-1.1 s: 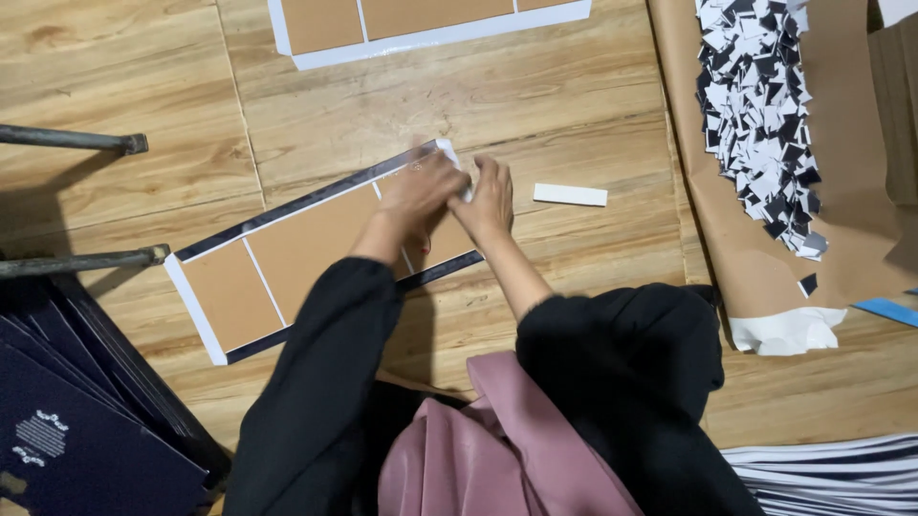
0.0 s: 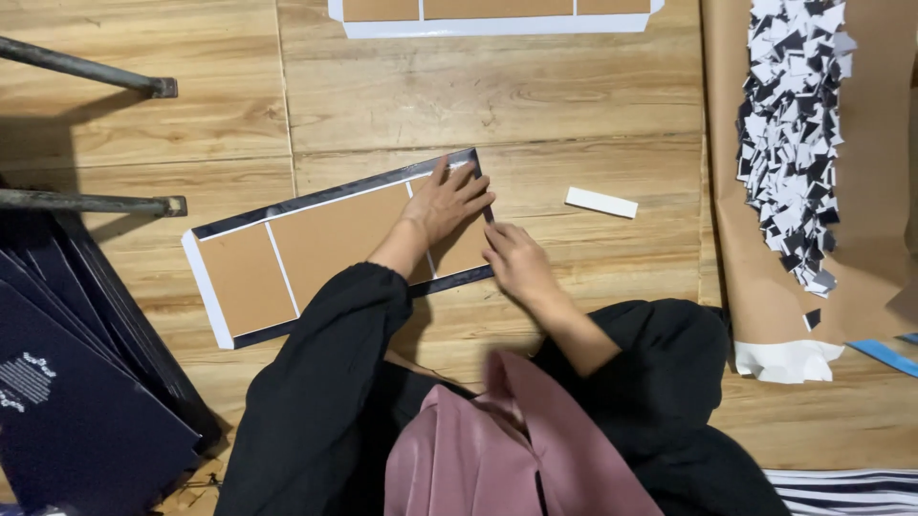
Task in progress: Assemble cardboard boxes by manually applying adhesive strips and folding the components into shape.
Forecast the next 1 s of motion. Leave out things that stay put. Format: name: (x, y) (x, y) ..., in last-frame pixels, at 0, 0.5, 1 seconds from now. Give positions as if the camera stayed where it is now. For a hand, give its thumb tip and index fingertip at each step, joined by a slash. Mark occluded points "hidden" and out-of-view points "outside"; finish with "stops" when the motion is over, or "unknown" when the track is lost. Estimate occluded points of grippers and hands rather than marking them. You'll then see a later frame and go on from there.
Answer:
white rectangular folding tool: (601, 202) (521, 180) (483, 230)
left hand: (454, 219)/(491, 196) (466, 244)/(476, 198) (466, 239)/(469, 193)
right hand: (483, 251)/(484, 230) (525, 195)/(529, 180) (494, 246)/(491, 233)

